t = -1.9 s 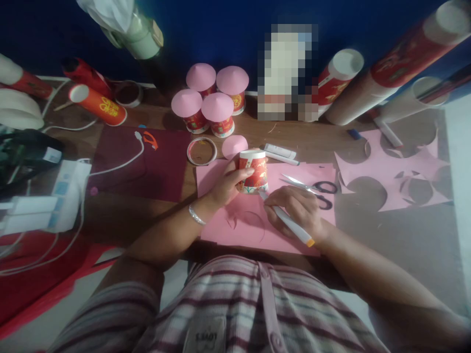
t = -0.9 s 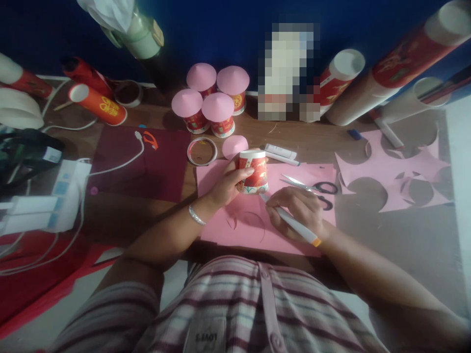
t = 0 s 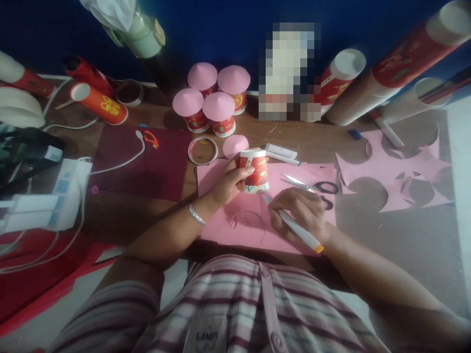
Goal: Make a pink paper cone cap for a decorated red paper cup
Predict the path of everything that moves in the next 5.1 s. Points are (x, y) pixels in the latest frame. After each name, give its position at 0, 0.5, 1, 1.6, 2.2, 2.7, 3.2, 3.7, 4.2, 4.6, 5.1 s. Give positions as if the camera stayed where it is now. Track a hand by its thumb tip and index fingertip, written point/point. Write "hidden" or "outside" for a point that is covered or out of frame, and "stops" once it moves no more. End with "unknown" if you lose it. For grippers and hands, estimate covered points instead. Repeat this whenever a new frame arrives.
white marker with orange end: (295, 226) (290, 225) (287, 223) (295, 227) (288, 230) (286, 229) (291, 222) stops
right hand: (273, 206)/(273, 213) (268, 206)/(268, 213) (264, 206)/(265, 211) (269, 213)/(270, 216) (262, 217)/(263, 220) (262, 218)/(263, 221) (269, 206)/(268, 206) stops

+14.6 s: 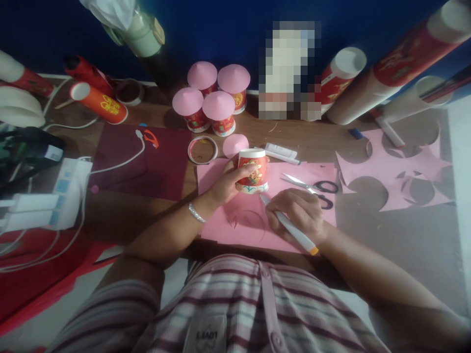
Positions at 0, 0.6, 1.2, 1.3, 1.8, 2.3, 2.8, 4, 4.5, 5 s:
left hand: (256, 165)/(266, 159) (257, 166)/(264, 159) (257, 165)/(262, 160) (254, 165)/(259, 161) (246, 155)/(257, 155) (255, 163)/(262, 158) (249, 162)/(256, 150) (258, 165)/(258, 161) (258, 166)/(259, 158) (257, 165)/(258, 156)

